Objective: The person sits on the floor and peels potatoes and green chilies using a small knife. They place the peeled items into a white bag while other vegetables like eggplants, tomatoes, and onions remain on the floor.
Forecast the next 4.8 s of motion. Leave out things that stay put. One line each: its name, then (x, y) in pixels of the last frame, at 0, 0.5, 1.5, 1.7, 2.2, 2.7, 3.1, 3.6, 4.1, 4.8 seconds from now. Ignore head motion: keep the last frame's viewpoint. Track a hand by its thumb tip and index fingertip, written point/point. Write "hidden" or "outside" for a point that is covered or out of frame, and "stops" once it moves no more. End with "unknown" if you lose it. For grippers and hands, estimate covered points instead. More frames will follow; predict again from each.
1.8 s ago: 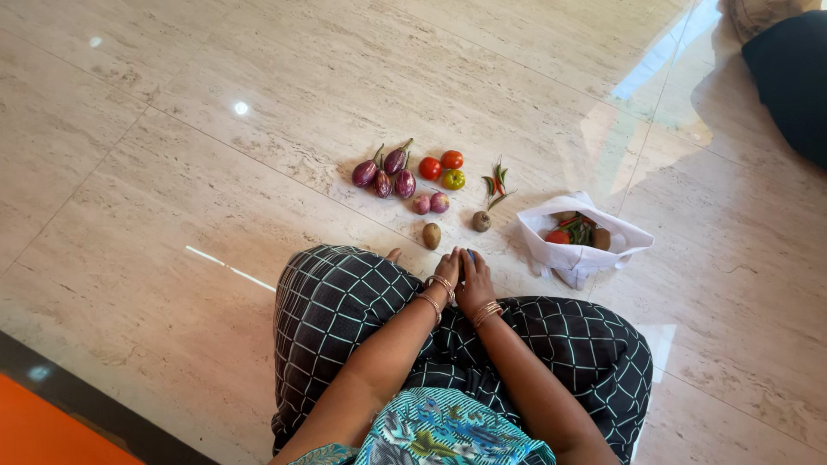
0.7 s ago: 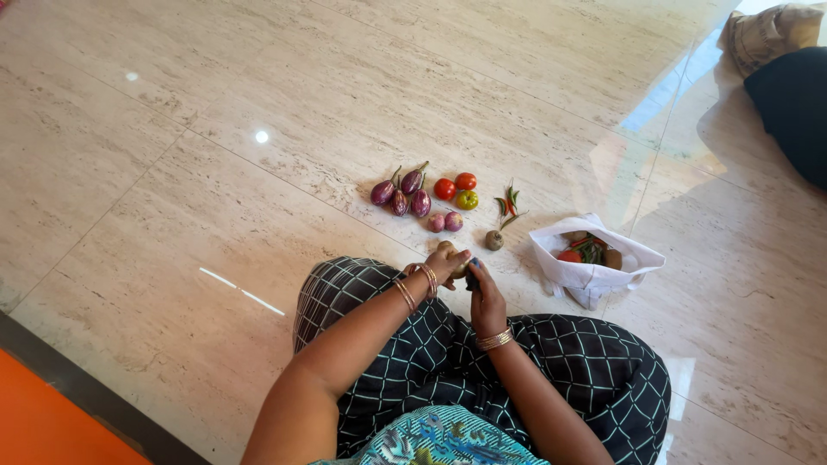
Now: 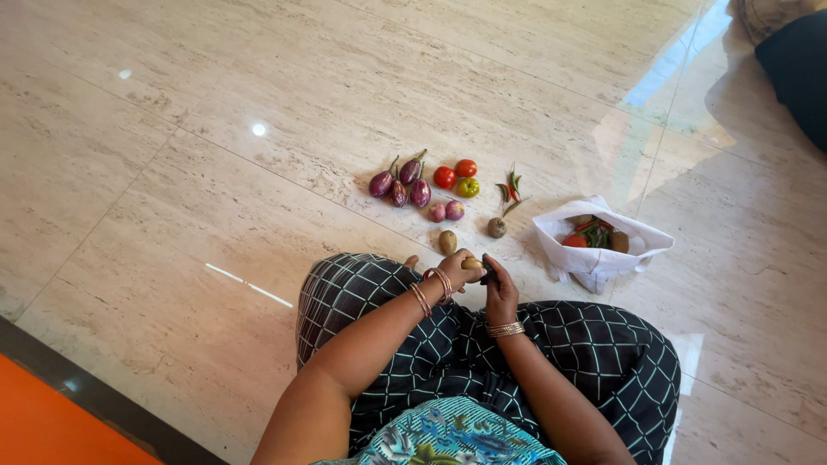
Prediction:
yellow-brown potato: (472, 266) (467, 252) (479, 266) (470, 261) (470, 262) (472, 263) (472, 267) hidden hidden (487, 233)
small dark blue cloth: (488, 271) (483, 265) (489, 273) (483, 268) (483, 272) (483, 276) (478, 285) (500, 259) (512, 257) (590, 245)
left hand: (485, 272)/(474, 262) (477, 262)/(467, 242) (480, 283)/(473, 261) (475, 277)/(462, 259) (473, 274)/(462, 258) (474, 268)/(460, 256) (480, 281)/(464, 257) (460, 252)/(464, 236) (459, 254)/(463, 232) (572, 270)/(572, 239)
right hand: (489, 279)/(489, 259) (485, 270)/(484, 251) (486, 277)/(485, 257) (487, 278)/(483, 258) (488, 278)/(483, 259) (486, 280)/(483, 261) (470, 283)/(469, 271) (502, 263)/(502, 249) (516, 261)/(517, 244) (661, 243)/(658, 271)

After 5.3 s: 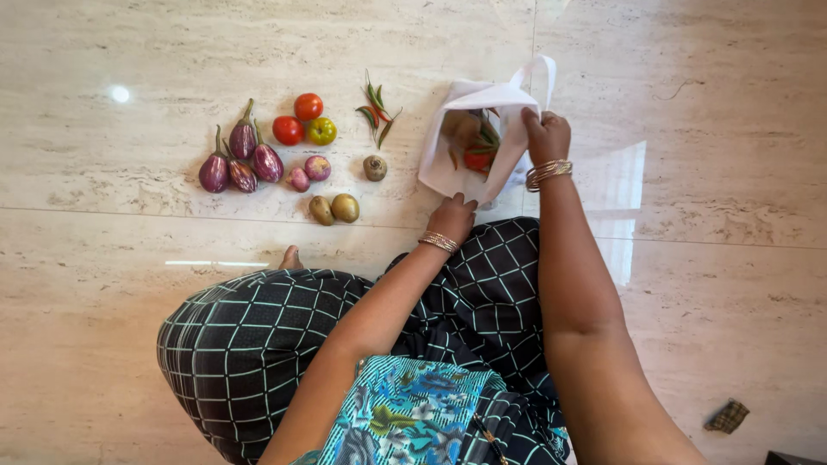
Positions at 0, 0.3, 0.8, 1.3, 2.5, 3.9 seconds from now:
small dark blue cloth: (523, 138) (559, 115) hidden hidden (379, 250) (402, 228)
green chili: hidden hidden hidden hidden (386, 206) (396, 221)
left hand: (472, 216)/(476, 206) (460, 209)/(462, 210) (452, 215)/(448, 203) (367, 254)/(356, 233) (389, 213)/(387, 211) (396, 230)/(400, 218)
right hand: (526, 110)/(527, 126) (541, 105)/(553, 104) (472, 146)/(480, 138) (478, 158)/(480, 152) (387, 262)/(378, 254) (400, 229)/(396, 215)

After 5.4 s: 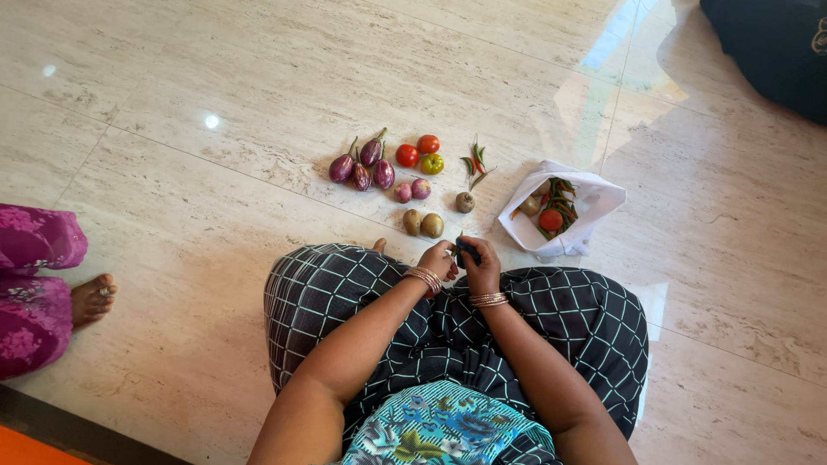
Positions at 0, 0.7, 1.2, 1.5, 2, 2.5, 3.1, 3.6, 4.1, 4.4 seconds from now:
small dark blue cloth: (467, 251) (455, 256) (453, 259) (451, 259) (450, 262) (453, 257) (454, 258) (448, 261) (456, 258) (456, 268)
left hand: (452, 257)/(456, 251) (446, 250)/(449, 245) (445, 248)/(443, 254) (443, 249)/(443, 251) (446, 254)/(442, 256) (445, 253)/(441, 254) (440, 248)/(437, 249) (442, 246)/(436, 249) (454, 250)/(452, 241) (456, 248)/(453, 241)
right hand: (464, 253)/(464, 240) (455, 258)/(452, 244) (451, 258)/(448, 245) (450, 260)/(448, 245) (448, 266)/(447, 250) (450, 260)/(452, 251) (450, 256)/(454, 241) (443, 262)/(446, 255) (453, 255)/(455, 253) (452, 262)/(454, 259)

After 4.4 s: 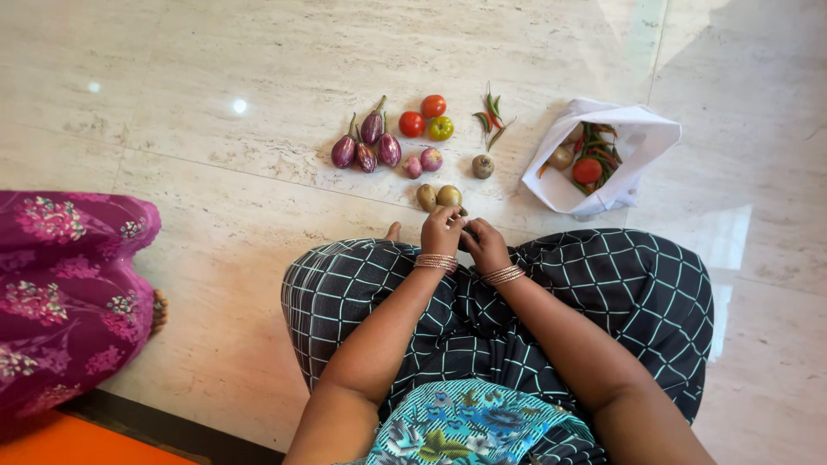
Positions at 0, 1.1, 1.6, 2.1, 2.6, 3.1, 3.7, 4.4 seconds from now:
small dark blue cloth: (467, 239) (489, 225) (472, 228) (473, 221) (476, 222) (462, 228) (481, 226) (459, 235)
left hand: (464, 218)/(460, 210) (459, 228)/(453, 225) (463, 237)/(460, 225) (452, 223)/(446, 223) (457, 225)/(461, 231) (458, 223)/(454, 226) (433, 216)/(430, 221) (445, 223)/(444, 226)
right hand: (461, 233)/(463, 229) (492, 212)/(489, 210) (467, 222)/(463, 224) (474, 224)/(470, 206) (485, 224)/(474, 203) (467, 241)/(454, 222) (475, 229)/(477, 221) (455, 238)/(455, 226)

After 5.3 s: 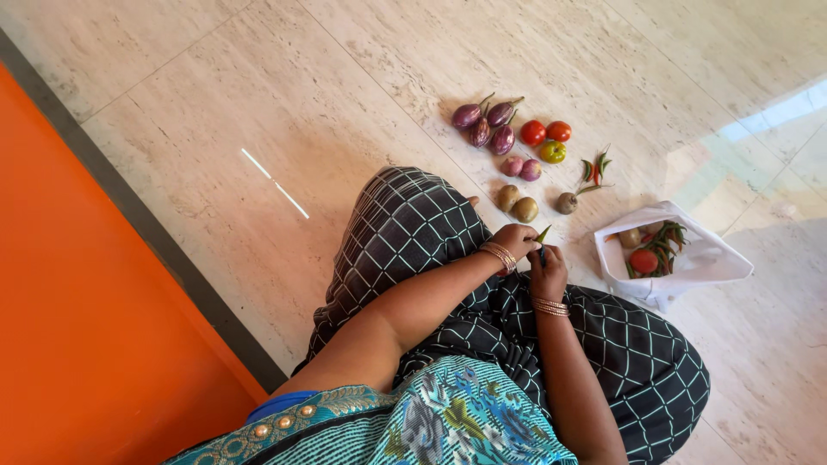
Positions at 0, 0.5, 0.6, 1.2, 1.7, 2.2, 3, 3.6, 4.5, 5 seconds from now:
small dark blue cloth: (539, 254) (548, 249) (545, 251) (578, 260) (551, 252) (538, 248) (568, 210) (655, 219) (605, 229) (576, 234)
green chili: (541, 235) (541, 235) (541, 236) (541, 241) (546, 239) (542, 236) (578, 193) (578, 166) stops
left hand: (540, 244)/(537, 237) (535, 245)/(528, 239) (532, 248)/(530, 243) (537, 252)/(525, 249) (531, 250)/(525, 248) (527, 237)/(527, 236) (538, 232)/(535, 219) (539, 246)/(537, 231) (538, 252)/(536, 237) (534, 231)/(532, 241)
right hand: (531, 250)/(535, 249) (558, 242)/(547, 238) (543, 244)/(536, 243) (588, 247)/(579, 248) (545, 241)/(542, 246) (533, 235)/(530, 240) (567, 194)/(561, 203) (655, 210)/(657, 200) (621, 253)/(619, 255) (569, 228)/(573, 228)

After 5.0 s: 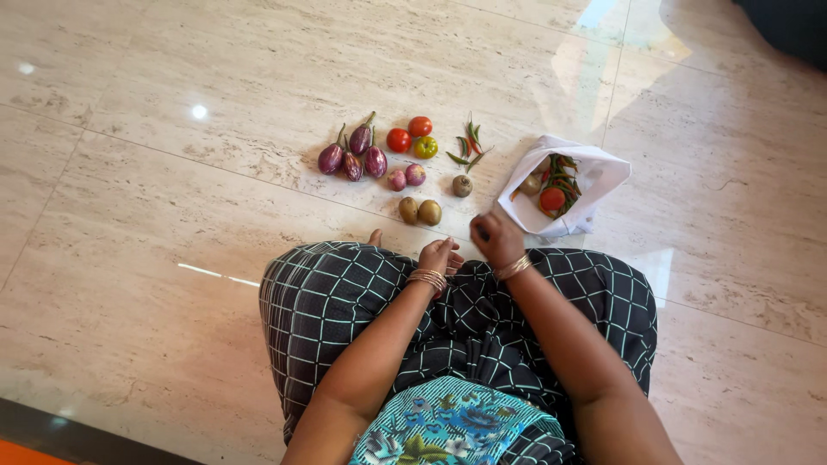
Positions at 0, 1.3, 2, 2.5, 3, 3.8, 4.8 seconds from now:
small dark blue cloth: (481, 231) (453, 260) (447, 256) (454, 252) (464, 258) (488, 246) hidden
left hand: (452, 240)/(457, 248) (446, 255)/(453, 255) (441, 247)/(440, 248) (449, 253)/(443, 255) (444, 245)/(441, 248) (437, 241)/(440, 251) (453, 254)/(451, 260)
right hand: (472, 229)/(475, 227) (461, 263)/(451, 253) (448, 267)/(442, 251) (460, 258)/(454, 251) (464, 268)/(463, 248) (479, 247)/(485, 235) (454, 268)/(452, 248)

